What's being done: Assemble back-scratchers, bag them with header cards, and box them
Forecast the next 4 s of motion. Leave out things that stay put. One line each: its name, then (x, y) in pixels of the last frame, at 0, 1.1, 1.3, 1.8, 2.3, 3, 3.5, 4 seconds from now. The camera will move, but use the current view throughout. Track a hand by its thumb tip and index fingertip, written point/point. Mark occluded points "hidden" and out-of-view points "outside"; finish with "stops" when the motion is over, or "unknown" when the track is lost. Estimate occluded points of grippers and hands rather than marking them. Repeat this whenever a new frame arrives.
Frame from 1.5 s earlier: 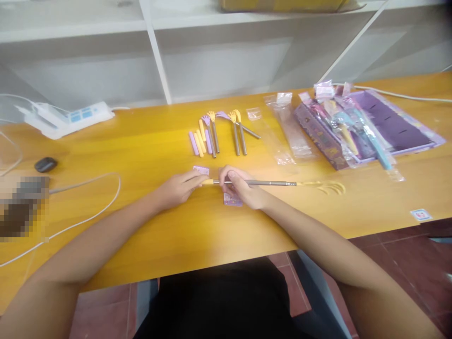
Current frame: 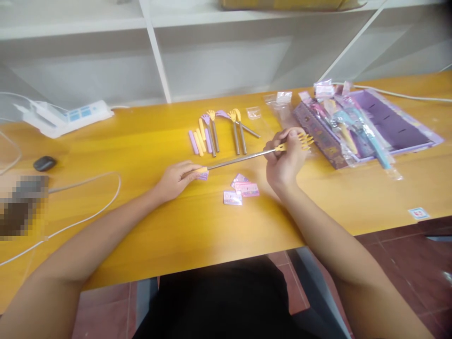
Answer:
yellow telescopic back-scratcher: (246, 157) (228, 165) (227, 165) (222, 168) (220, 169) (218, 171) (223, 172) (223, 163)
left hand: (199, 173)/(204, 170) (201, 173)/(202, 174) (201, 173)/(200, 174) (201, 174)/(201, 175) (202, 174)/(201, 176) (202, 175)/(202, 176) (203, 176)/(202, 181) (205, 178)/(201, 175)
right hand: (292, 127)/(284, 140) (265, 142)/(255, 157) (262, 143)/(252, 158) (253, 149)/(242, 163) (248, 150)/(237, 165) (239, 155)/(231, 168) (246, 152)/(228, 170) (249, 139)/(233, 156)

